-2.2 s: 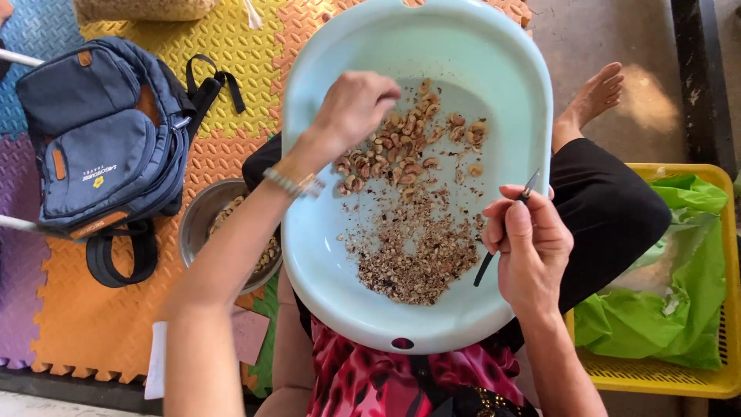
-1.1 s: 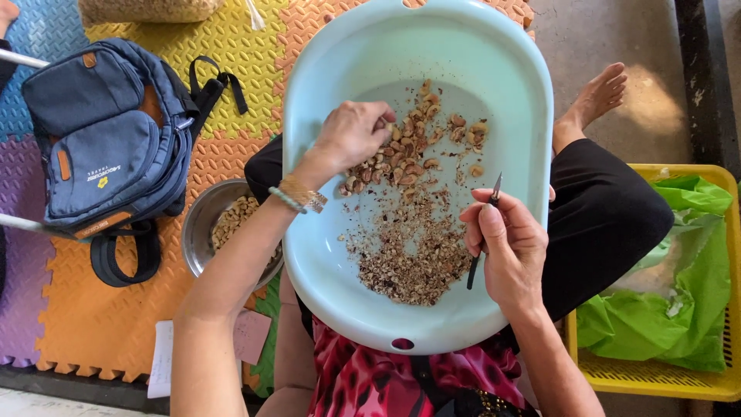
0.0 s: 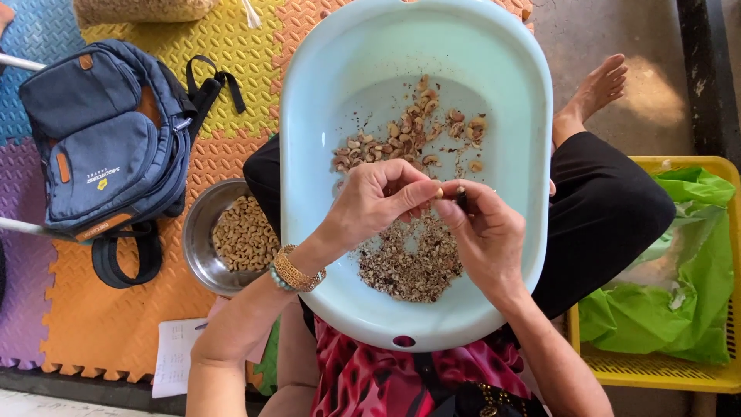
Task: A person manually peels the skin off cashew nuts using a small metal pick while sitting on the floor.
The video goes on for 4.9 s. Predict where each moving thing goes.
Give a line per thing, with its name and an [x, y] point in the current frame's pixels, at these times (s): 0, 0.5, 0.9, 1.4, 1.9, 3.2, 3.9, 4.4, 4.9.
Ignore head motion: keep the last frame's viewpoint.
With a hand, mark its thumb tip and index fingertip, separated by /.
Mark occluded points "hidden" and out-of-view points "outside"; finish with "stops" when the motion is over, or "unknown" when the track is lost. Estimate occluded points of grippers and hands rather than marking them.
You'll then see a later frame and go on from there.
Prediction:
small black-handled metal pick: [465, 205] [479, 211] [468, 220] [455, 223] [449, 229] [444, 247] [440, 247] [441, 249] [450, 243]
cashew nut: [438, 192] [438, 199] [426, 203] [413, 213] [397, 218] [381, 220] [381, 221] [382, 221] [353, 248]
left hand: [434, 186]/[434, 192] [435, 197]/[440, 189] [421, 204]/[425, 194] [405, 215]/[419, 202] [392, 220]/[402, 205] [378, 227]/[384, 209] [376, 223]/[383, 208] [380, 224]/[382, 207] [353, 248]/[361, 233]
right hand: [441, 202]/[441, 190] [442, 210]/[446, 199] [430, 215]/[431, 203] [420, 225]/[422, 214] [419, 227]/[414, 207] [408, 236]/[398, 227] [412, 234]/[396, 227] [407, 241]/[395, 230] [426, 231]/[416, 215]

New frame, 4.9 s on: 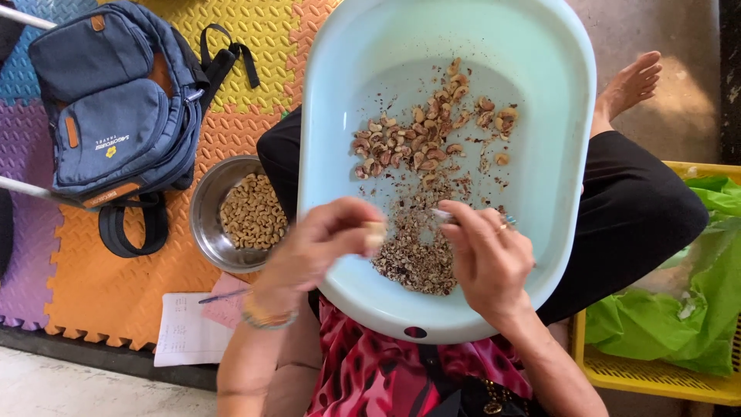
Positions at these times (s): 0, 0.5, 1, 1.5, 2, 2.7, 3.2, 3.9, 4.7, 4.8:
small black-handled metal pick: [477, 237] [521, 225] [528, 228] [516, 212] [491, 210] [487, 219] [485, 234] [482, 236] [480, 233] [475, 233]
cashew nut: hidden hidden hidden hidden [446, 181] [455, 201] [437, 192] [432, 192] [422, 199] [421, 198]
left hand: [374, 235]/[383, 220] [248, 204]/[237, 184] [408, 111]/[417, 100] [415, 121]/[417, 118] [448, 168]/[450, 171] [449, 210]/[456, 188] [430, 202]/[437, 179] [427, 205]/[432, 179] [414, 209]/[421, 187] [413, 208]/[422, 185]
right hand: [452, 223]/[443, 206] [534, 210]/[511, 191] [542, 208]/[519, 191] [516, 200]/[497, 187] [461, 198]/[467, 185] [462, 209]/[459, 210] [460, 219]/[450, 198] [453, 221]/[444, 200] [451, 217]/[439, 198] [448, 217]/[436, 200]

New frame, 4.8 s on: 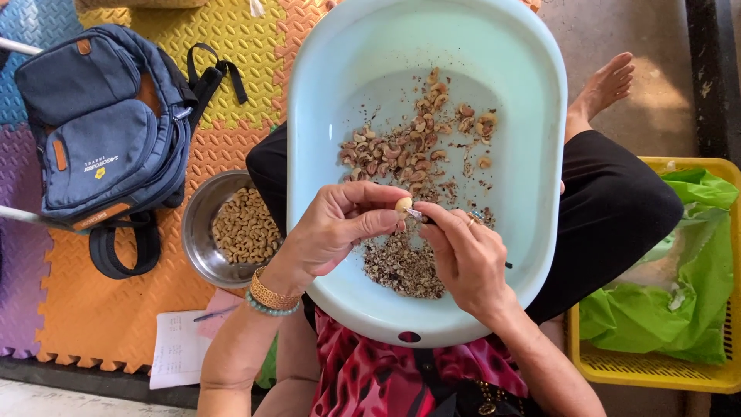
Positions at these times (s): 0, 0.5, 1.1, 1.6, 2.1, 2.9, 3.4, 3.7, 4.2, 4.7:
small black-handled metal pick: [459, 237] [455, 229] [450, 217] [446, 218] [438, 239] [438, 234] [435, 234] [445, 236] [444, 234] [452, 228]
cashew nut: [404, 206] [411, 218] [418, 221] [414, 215] [403, 198] [406, 200] [409, 197] [410, 192] [412, 195] [415, 202]
left hand: [397, 216]/[404, 194] [402, 218]/[413, 204] [413, 226]/[419, 213] [407, 217]/[412, 207] [393, 198]/[398, 190] [396, 200]/[400, 189] [398, 199]/[401, 188] [400, 196]/[403, 184] [402, 202]/[405, 190] [406, 202]/[409, 194]

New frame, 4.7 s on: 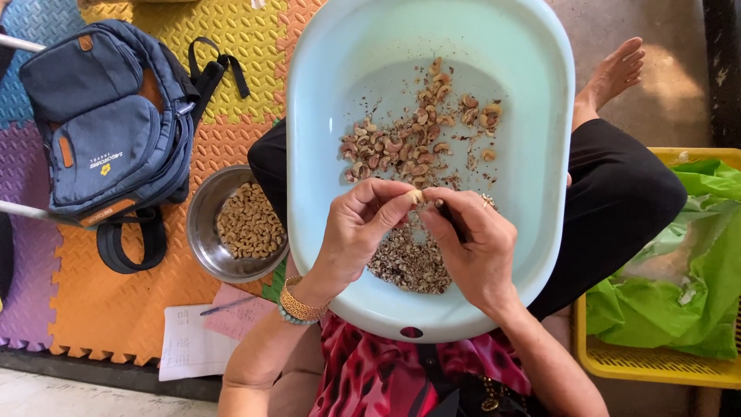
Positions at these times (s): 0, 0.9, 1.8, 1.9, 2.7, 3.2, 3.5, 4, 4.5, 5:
small black-handled metal pick: [454, 222] [445, 218] [454, 218] [452, 225] [455, 243] [453, 245] [454, 247] [457, 243] [459, 240] [441, 241]
cashew nut: [416, 197] [412, 210] [411, 218] [404, 217] [390, 217] stops
left hand: [406, 197]/[410, 188] [411, 217]/[417, 196] [409, 230]/[417, 205] [402, 230]/[408, 205] [391, 230]/[392, 206] [389, 227]/[389, 203] [390, 231]/[390, 206] [392, 235]/[388, 211] [390, 228]/[382, 206] [387, 224]/[390, 207]
right hand: [428, 207]/[428, 191] [419, 216]/[420, 206] [426, 218]/[419, 210] [440, 219]/[420, 203] [415, 235]/[404, 224] [418, 234]/[404, 221] [413, 237]/[401, 226] [413, 233]/[401, 219] [428, 224]/[413, 208] [419, 226]/[401, 218]

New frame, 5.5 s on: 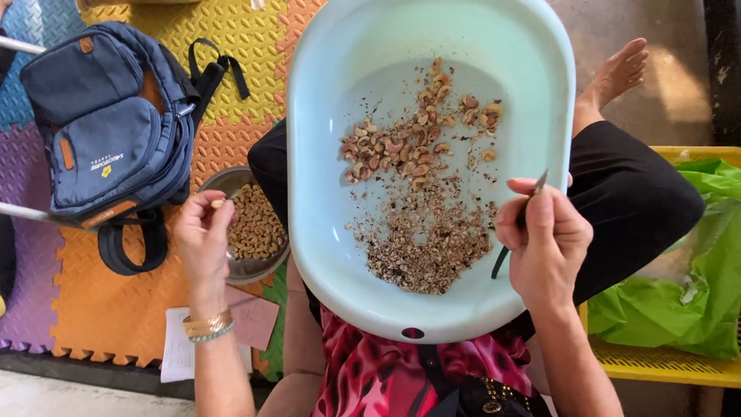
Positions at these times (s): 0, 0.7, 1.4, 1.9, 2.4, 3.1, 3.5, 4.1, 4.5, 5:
small black-handled metal pick: [518, 224] [519, 221] [501, 225] [458, 206] [462, 226] [460, 244] stops
cashew nut: hidden hidden [396, 135] [424, 199] [421, 213] [408, 206] [406, 207] [404, 209] [405, 211] [401, 215]
left hand: [232, 201]/[222, 194] [379, 97]/[388, 93] [394, 136]/[397, 134] [418, 207]/[426, 191] [418, 227]/[425, 199] [405, 222]/[403, 194] [404, 222]/[400, 197] [403, 225]/[398, 198] [402, 227]/[396, 202] [399, 232]/[395, 206]
right hand: [541, 194]/[513, 183] [546, 195]/[519, 181] [512, 192]/[486, 182] [434, 209]/[434, 189] [433, 215]/[431, 201] [436, 232]/[425, 215] [433, 233]/[419, 217] [434, 231]/[419, 214] [428, 236]/[415, 222] [425, 234]/[414, 222]

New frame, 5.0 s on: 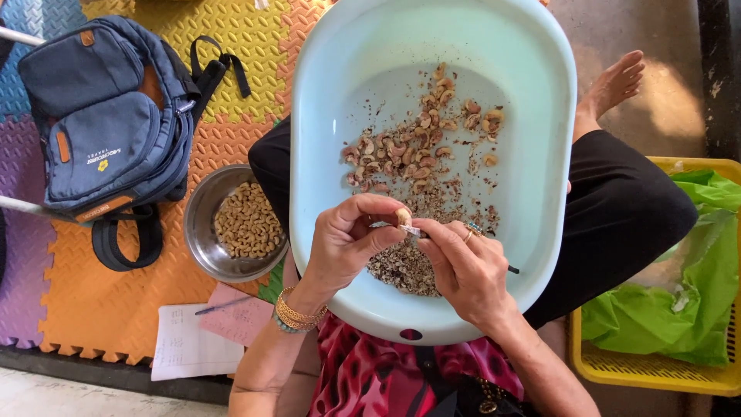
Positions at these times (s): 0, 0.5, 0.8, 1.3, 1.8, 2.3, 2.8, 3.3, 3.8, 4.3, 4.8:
small black-handled metal pick: [460, 248] [457, 240] [447, 238] [450, 237] [451, 238] [459, 248] [458, 246] [455, 247] stops
right hand: [426, 237]/[416, 224] [434, 229]/[421, 217] [423, 230]/[420, 215] [427, 225]/[421, 215] [427, 226]/[421, 210] [427, 236]/[414, 217] [423, 233]/[411, 217] [420, 235]/[408, 221] [420, 232]/[408, 220] [420, 231]/[409, 215] [419, 231]/[405, 221]

